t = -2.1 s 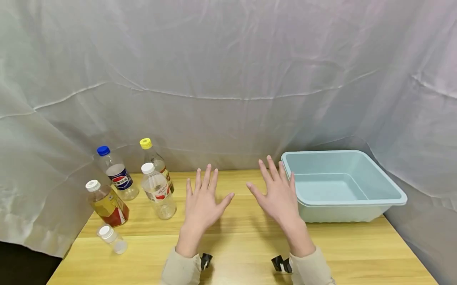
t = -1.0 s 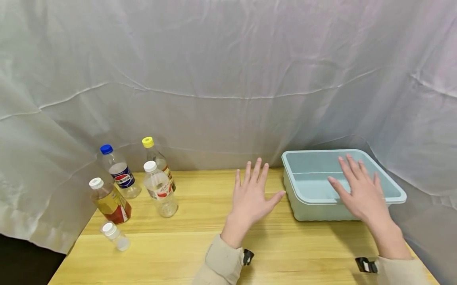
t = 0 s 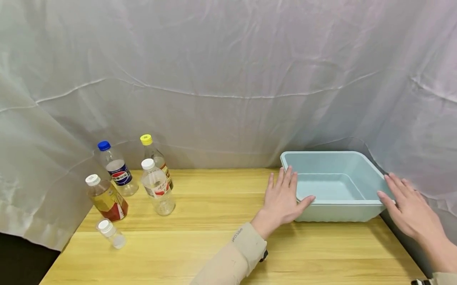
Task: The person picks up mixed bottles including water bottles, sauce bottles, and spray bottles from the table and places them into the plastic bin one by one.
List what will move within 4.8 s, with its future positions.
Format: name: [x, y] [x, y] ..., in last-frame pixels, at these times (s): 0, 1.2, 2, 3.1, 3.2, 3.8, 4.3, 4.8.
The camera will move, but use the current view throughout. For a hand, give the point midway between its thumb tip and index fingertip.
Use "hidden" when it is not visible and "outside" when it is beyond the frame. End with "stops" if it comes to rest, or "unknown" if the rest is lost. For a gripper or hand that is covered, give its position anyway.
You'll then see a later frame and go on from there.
light blue plastic bin: [338, 186] [304, 189] [263, 192] [242, 200] stops
left hand: [305, 183] [270, 188] [225, 192] [186, 184] [174, 178] [146, 173] [153, 177] [154, 177]
right hand: [385, 185] [354, 192] [309, 197] [290, 203] [290, 203] [288, 199] stops

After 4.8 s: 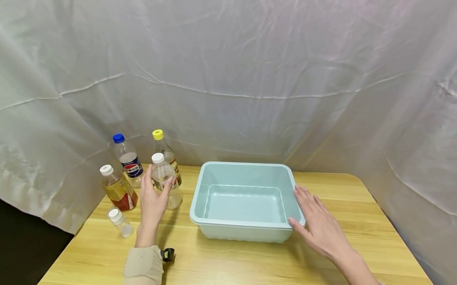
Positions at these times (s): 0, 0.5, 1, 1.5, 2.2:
clear water bottle with red and white label: [166, 181] [166, 182] [163, 179] [161, 166] [172, 150]
left hand: [162, 172] [162, 172] [157, 169] [155, 160] [166, 145]

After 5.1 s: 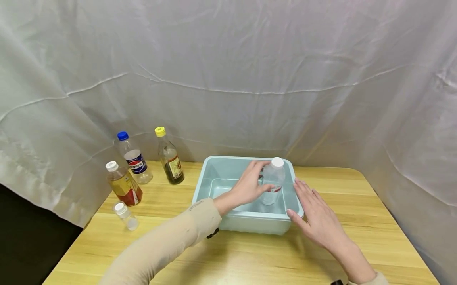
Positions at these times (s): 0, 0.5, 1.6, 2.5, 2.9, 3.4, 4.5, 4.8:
left hand: [273, 173] [269, 166] [265, 159] [198, 153] [159, 166] [121, 183] [119, 205] [122, 206]

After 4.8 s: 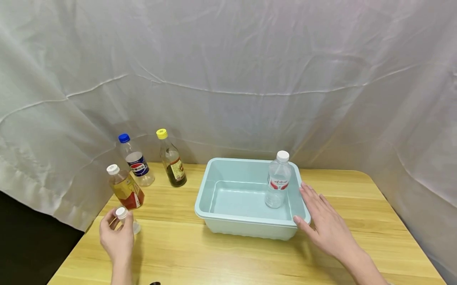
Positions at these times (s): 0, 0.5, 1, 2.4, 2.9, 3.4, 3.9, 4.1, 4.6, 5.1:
small clear bottle with white cap: [128, 221] [129, 221] [131, 214] [172, 176] [195, 172] [216, 170] [237, 166] [246, 166] [258, 170] [257, 182]
left hand: [124, 210] [125, 210] [127, 203] [168, 166] [192, 162] [216, 160] [239, 157] [248, 158] [262, 163] [259, 174]

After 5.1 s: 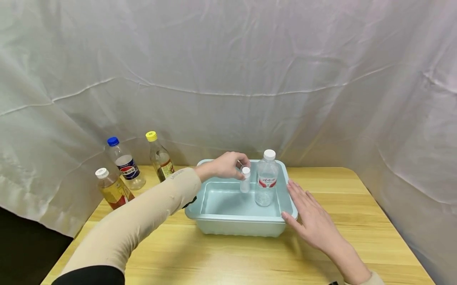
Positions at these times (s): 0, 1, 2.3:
small clear bottle with white cap: [245, 180] [248, 190] [247, 189]
left hand: [248, 173] [249, 182] [251, 162]

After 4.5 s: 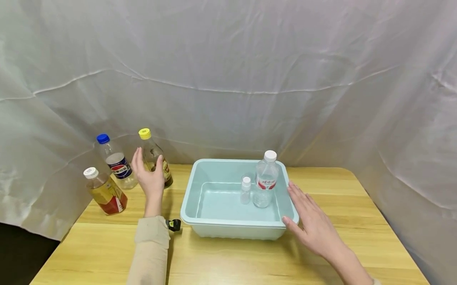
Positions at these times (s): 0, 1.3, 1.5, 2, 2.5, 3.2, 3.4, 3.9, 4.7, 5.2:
sauce bottle with yellow cap: [155, 158] [155, 159] [154, 160] [149, 158] [145, 151] [149, 147] [150, 146] [163, 149] [199, 161] [216, 170]
left hand: [152, 151] [155, 154] [155, 154] [150, 151] [147, 144] [151, 139] [152, 139] [165, 142] [197, 154] [215, 162]

